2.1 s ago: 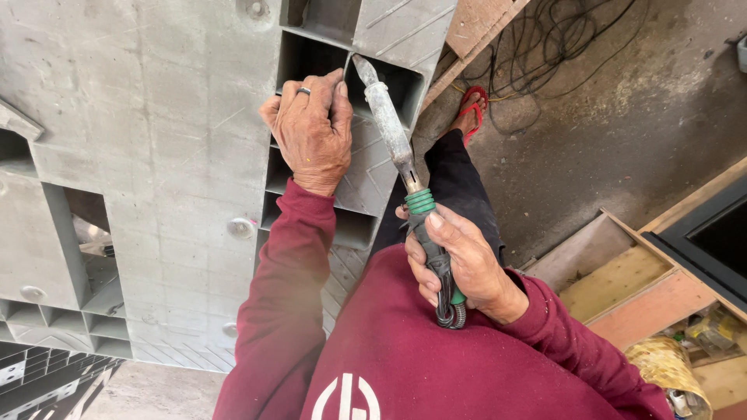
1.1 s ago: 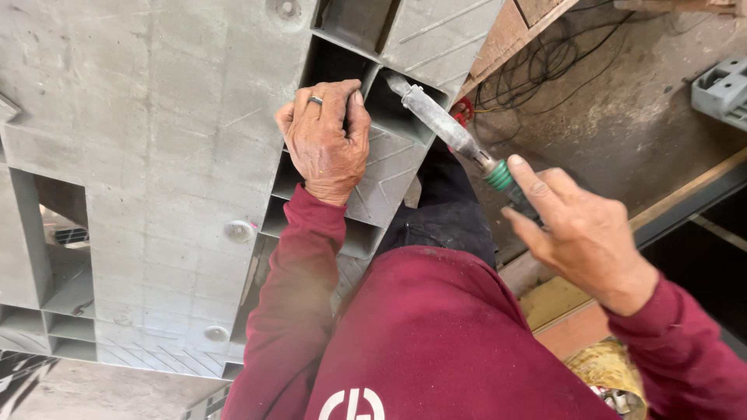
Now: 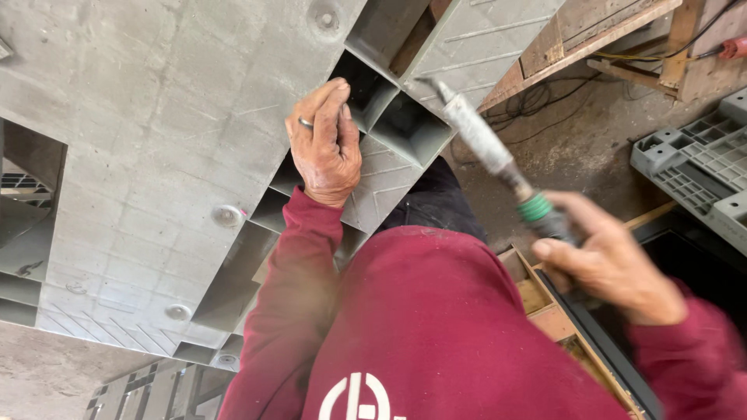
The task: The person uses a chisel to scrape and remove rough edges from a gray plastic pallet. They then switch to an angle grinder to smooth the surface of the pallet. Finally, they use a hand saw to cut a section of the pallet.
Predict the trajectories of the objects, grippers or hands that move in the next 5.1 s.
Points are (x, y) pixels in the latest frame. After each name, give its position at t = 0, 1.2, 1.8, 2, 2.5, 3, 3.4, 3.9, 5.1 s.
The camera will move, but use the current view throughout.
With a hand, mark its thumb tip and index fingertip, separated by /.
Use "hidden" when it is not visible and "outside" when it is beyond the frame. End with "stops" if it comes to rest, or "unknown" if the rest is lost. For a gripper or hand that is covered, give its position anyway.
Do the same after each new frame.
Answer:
soldering iron with green and black handle: (519, 189) (469, 194) (457, 183) (456, 181) (458, 172) (470, 179) (482, 191) (477, 204) (504, 157)
right hand: (532, 246)/(524, 203) (491, 253)/(478, 209) (497, 252)/(465, 194) (494, 253)/(465, 194) (501, 253)/(478, 190) (488, 251)/(492, 186) (507, 233)/(497, 195) (503, 231)/(479, 212) (575, 241)/(535, 175)

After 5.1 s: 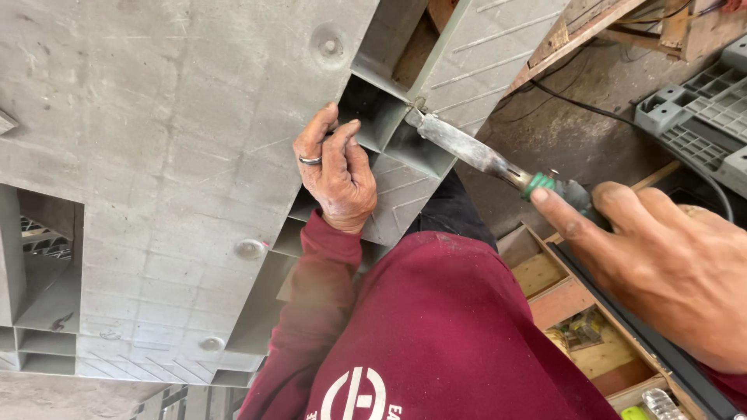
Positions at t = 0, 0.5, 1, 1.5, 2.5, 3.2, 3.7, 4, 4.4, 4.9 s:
soldering iron with green and black handle: (514, 176) (516, 184) (498, 191) (508, 182) (542, 165) (569, 163) (585, 145) (578, 139) (547, 86) (524, 82)
left hand: (348, 137)/(356, 123) (350, 134)/(356, 118) (346, 131)/(350, 116) (345, 134)/(349, 116) (345, 116)/(348, 102) (396, 155)/(378, 141) (382, 160)/(369, 147) (380, 157)/(371, 144) stops
right hand: (586, 257)/(548, 197) (582, 252)/(551, 200) (549, 274)/(528, 205) (546, 256)/(536, 192) (584, 198)/(557, 196) (617, 216)/(603, 155) (648, 204)/(615, 127) (662, 190)/(625, 128) (687, 119)/(619, 86) (640, 121)/(569, 71)

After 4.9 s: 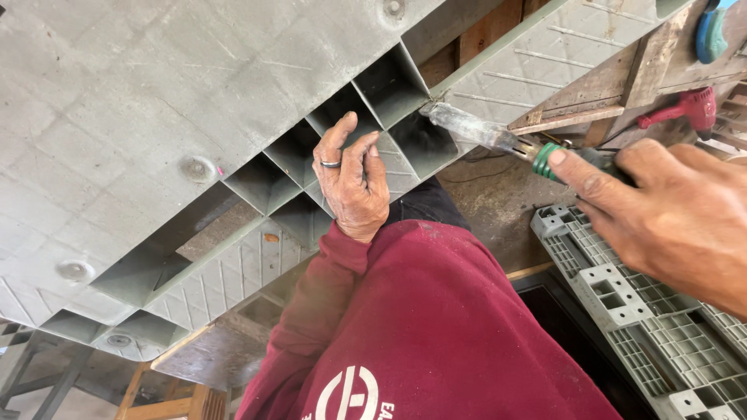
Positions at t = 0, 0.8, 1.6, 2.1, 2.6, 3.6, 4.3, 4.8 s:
soldering iron with green and black handle: (522, 147) (509, 204) (526, 170) (458, 149) (485, 133) (723, 17) outside (625, 126)
large gray plastic pallet: (222, 117) (222, 117) (222, 117) (222, 117) (222, 117) outside (297, 33) (313, 66)
left hand: (374, 149)/(375, 135) (366, 145)/(370, 132) (436, 184)/(437, 171) (441, 215)/(437, 205) (458, 218)/(458, 208) (644, 2)/(585, 11) outside/(587, 7) (555, 153)/(510, 158)
right hand: (588, 214)/(559, 154) (543, 243)/(520, 207) (521, 232)/(522, 196) (481, 203)/(475, 161) (487, 187)/(489, 149) (664, 81)/(699, 40) outside (593, 179)/(631, 153)

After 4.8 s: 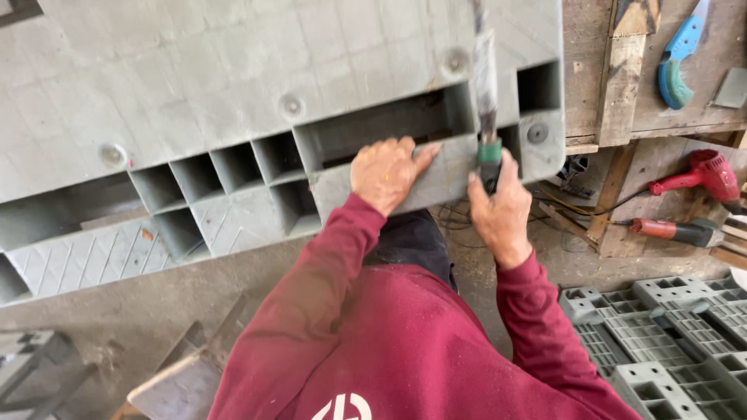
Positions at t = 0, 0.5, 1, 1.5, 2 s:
soldering iron with green and black handle: (488, 123) (427, 235) (464, 240) (395, 117) (420, 97)
large gray plastic pallet: (257, 99) (230, 112) (241, 109) (232, 142) (251, 154)
left hand: (437, 151)/(406, 161) (388, 250)/(358, 241) (361, 254)/(349, 237) (319, 224)/(349, 210) (349, 214)/(360, 197)
right hand: (475, 174)/(500, 146) (416, 278)/(438, 255) (459, 281)/(480, 259) (417, 165)/(424, 138) (440, 138)/(445, 110)

